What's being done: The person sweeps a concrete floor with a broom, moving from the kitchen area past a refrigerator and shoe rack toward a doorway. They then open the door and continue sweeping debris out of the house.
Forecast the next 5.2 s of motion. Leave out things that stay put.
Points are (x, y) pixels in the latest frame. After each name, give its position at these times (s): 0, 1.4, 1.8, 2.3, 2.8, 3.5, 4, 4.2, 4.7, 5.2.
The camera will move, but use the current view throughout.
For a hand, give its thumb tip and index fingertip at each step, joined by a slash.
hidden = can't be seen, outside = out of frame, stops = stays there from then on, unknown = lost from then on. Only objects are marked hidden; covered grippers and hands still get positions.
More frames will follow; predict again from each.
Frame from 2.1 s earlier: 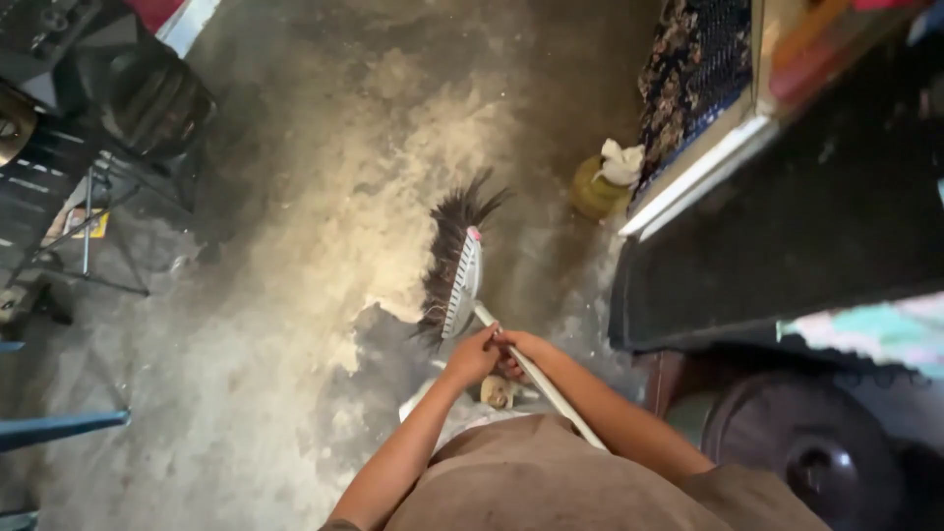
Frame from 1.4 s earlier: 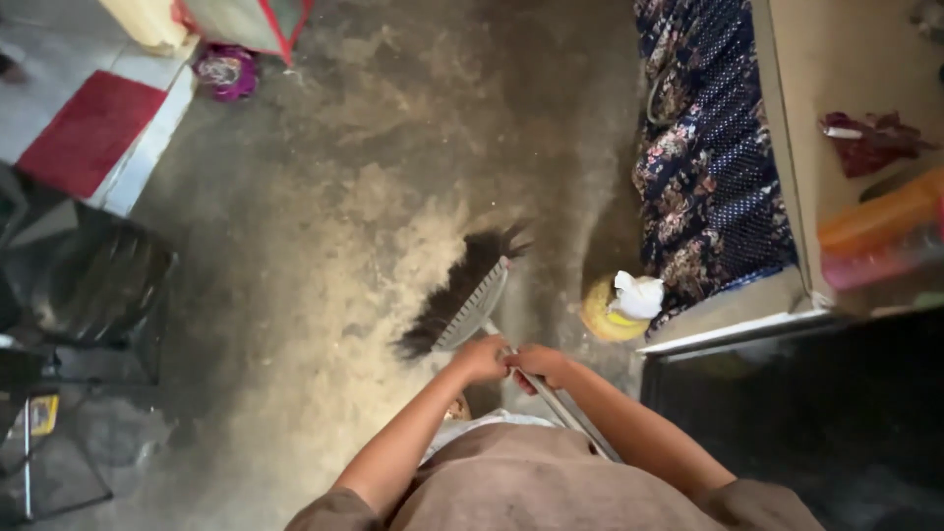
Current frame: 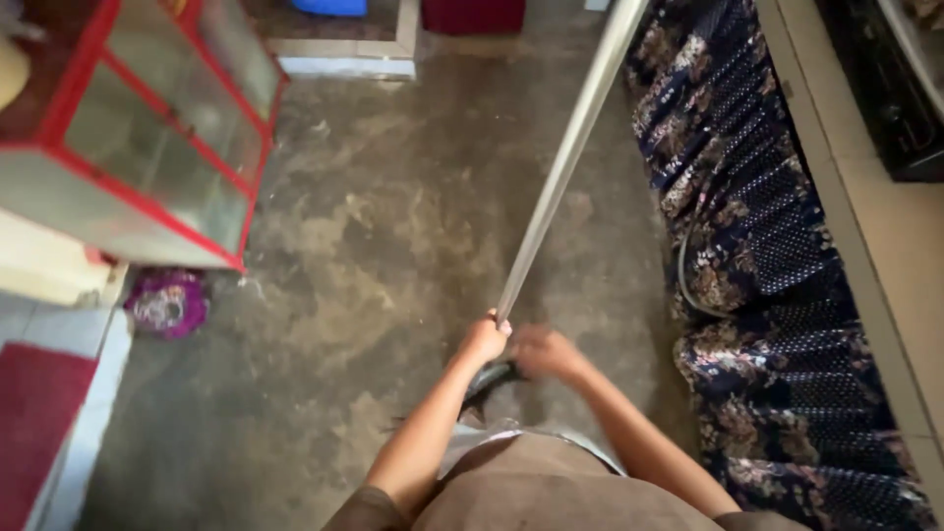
grey broom with black bristles: (506, 307) outside outside outside outside outside outside outside outside outside
left hand: (508, 324)/(504, 321) (605, 25)/(605, 12) outside outside outside outside outside outside outside outside
right hand: (515, 355)/(513, 348) outside outside outside outside outside outside outside outside outside

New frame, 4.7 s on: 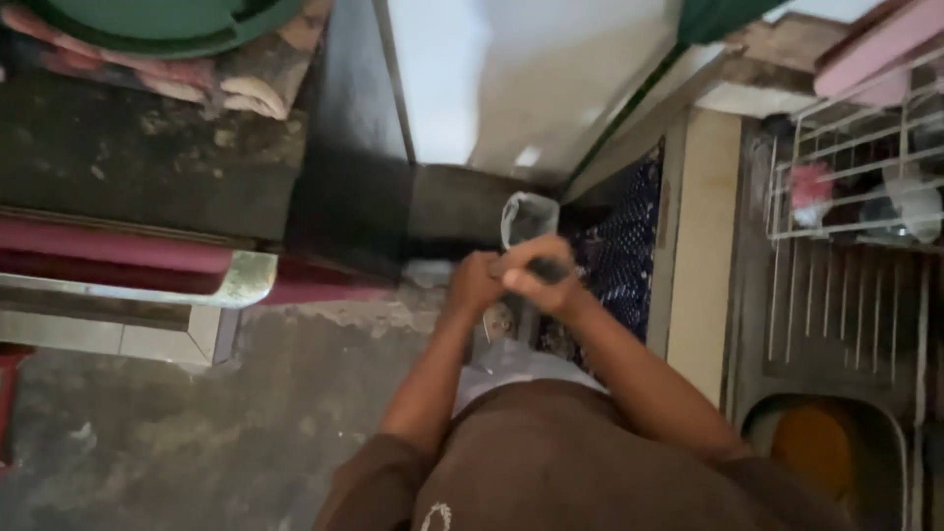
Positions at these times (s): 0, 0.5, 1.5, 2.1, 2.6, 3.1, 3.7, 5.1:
grey broom with black bristles: (496, 268) (499, 231) (580, 317) (546, 313) (525, 327) (544, 374) (574, 418) (472, 463)
left hand: (517, 271)/(503, 271) (517, 232)/(508, 231) (602, 315)/(581, 318) (606, 317)/(578, 331) (574, 337)/(560, 338) (559, 354)/(544, 348) (587, 385)/(573, 388) (504, 406)/(510, 405)
right hand: (511, 276)/(510, 274) (510, 283)/(523, 278) (628, 392)/(647, 388) (688, 416)/(701, 421) (599, 368)/(592, 371) (561, 412)/(563, 415) (591, 473)/(599, 473) outside

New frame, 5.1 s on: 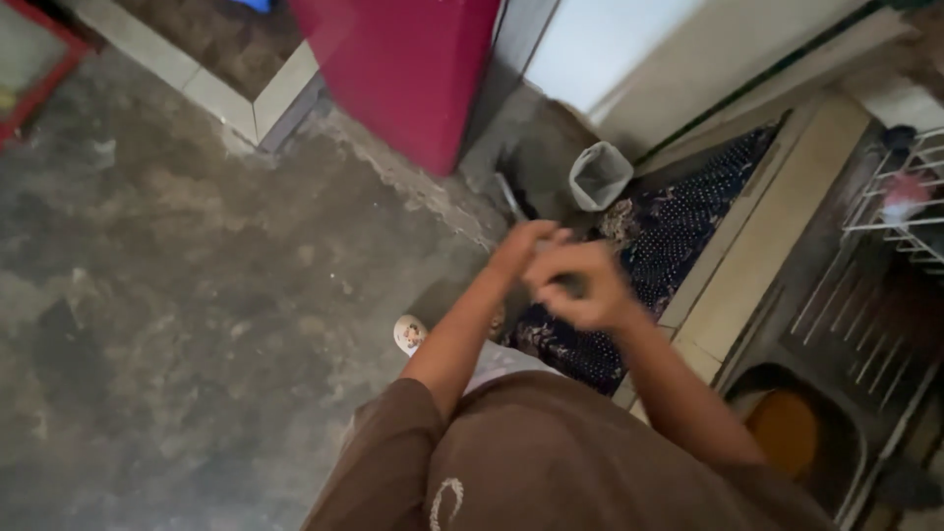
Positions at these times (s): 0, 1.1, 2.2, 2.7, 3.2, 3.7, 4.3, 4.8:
grey broom with black bristles: (531, 236) (330, 318) (282, 205) (276, 227) (258, 92) (172, 196) (119, 182) (2, 131)
left hand: (560, 233)/(563, 238) (404, 299)/(401, 287) (372, 168)/(361, 174) (339, 194)/(341, 210) (342, 87)/(339, 100) (273, 166)/(271, 166) (247, 170)/(236, 154) (161, 83)/(164, 99)
right hand: (549, 292)/(540, 288) (394, 315)/(409, 323) (377, 139)/(399, 163) (322, 171)/(339, 170) (283, 85)/(272, 88) (206, 91)/(203, 110) (78, 133)/(90, 141) outside

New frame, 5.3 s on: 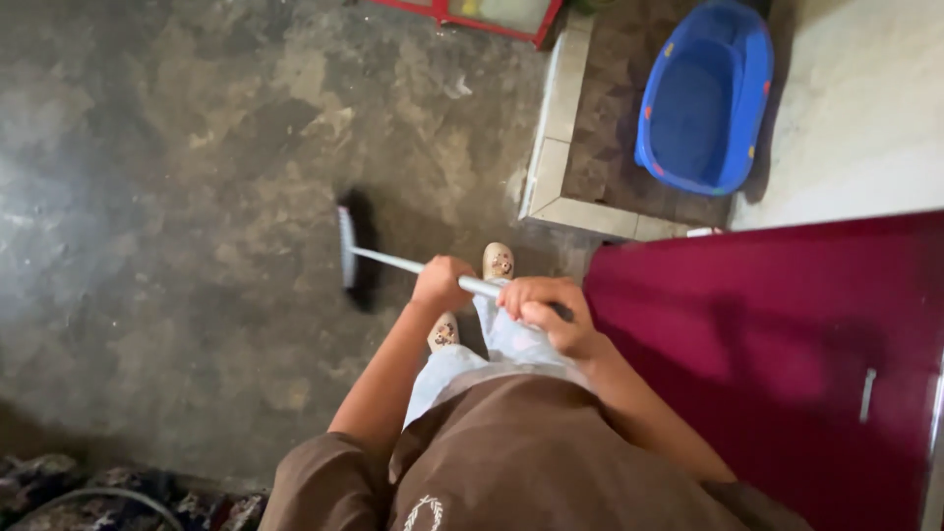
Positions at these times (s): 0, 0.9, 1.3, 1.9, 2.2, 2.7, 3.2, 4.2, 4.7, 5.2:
grey broom with black bristles: (419, 268) (457, 181) (560, 69) (450, 22) outside outside outside outside outside outside
left hand: (475, 287)/(477, 280) (509, 203)/(505, 198) (608, 128)/(615, 101) (527, 83)/(528, 73) (543, 66)/(552, 38) (477, 56)/(475, 42) (531, 6)/outside outside outside outside
right hand: (530, 311)/(528, 321) (605, 165)/(595, 180) (651, 91)/(630, 71) outside outside outside outside outside outside outside

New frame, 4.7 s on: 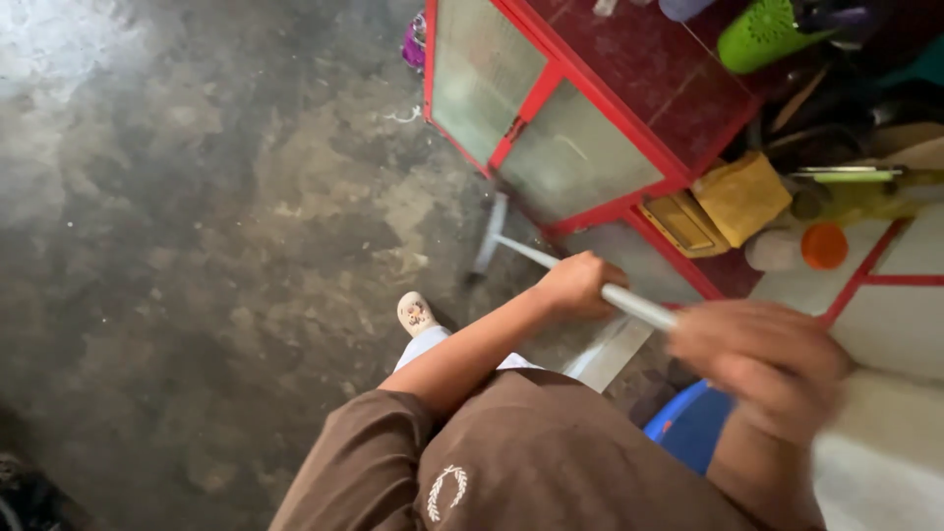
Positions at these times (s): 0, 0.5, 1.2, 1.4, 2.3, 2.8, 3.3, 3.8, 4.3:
grey broom with black bristles: (555, 264) (405, 222) (357, 225) (303, 196) (303, 128) (341, 207) (260, 235) (203, 286) (302, 434)
left hand: (606, 307)/(616, 291) (465, 253)/(465, 245) (437, 252)/(431, 241) (391, 217)/(385, 206) (379, 146)/(370, 140) (386, 175)/(379, 180) (335, 155)/(338, 171) (261, 235)/(280, 241) (309, 337)/(274, 328)
right hand: (722, 368)/(703, 366) (508, 272)/(512, 290) (401, 251)/(405, 261) (403, 200)/(408, 222) (393, 77)/(404, 106) (349, 127)/(381, 142) (254, 86)/(314, 124) (249, 292)/(275, 281) (111, 281)/(190, 276)

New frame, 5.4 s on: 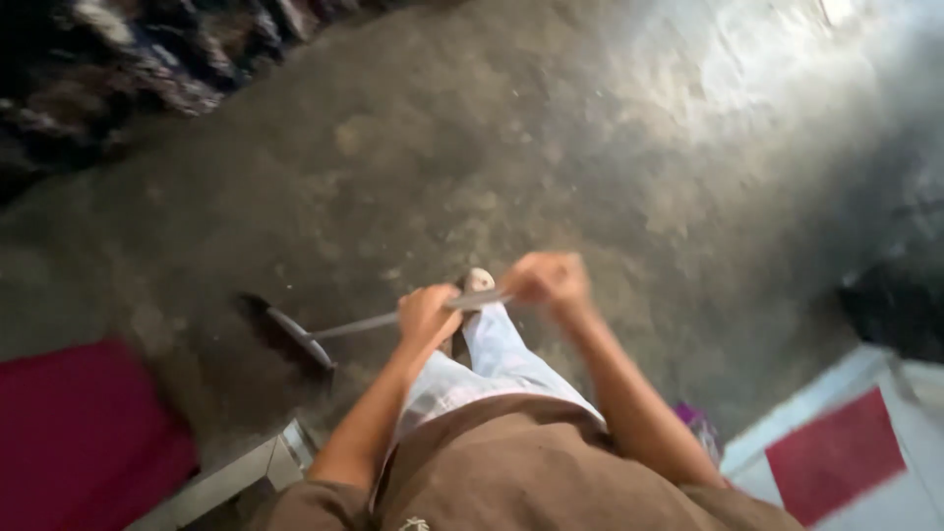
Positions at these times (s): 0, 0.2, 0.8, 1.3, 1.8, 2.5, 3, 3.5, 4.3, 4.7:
grey broom with black bristles: (401, 317) (440, 278) (471, 212) (546, 150) (405, 121) outside (363, 35) outside outside outside
left hand: (460, 303)/(459, 295) (501, 279)/(502, 268) (532, 219)/(536, 207) (584, 170)/(590, 168) (479, 144)/(488, 133) (500, 53)/(510, 51) (431, 88)/(434, 84) outside outside outside
right hand: (528, 268)/(515, 282) (529, 285)/(531, 298) (662, 146)/(645, 177) (613, 169)/(626, 185) (584, 39)/(571, 74) outside outside/(455, 10) outside outside outside

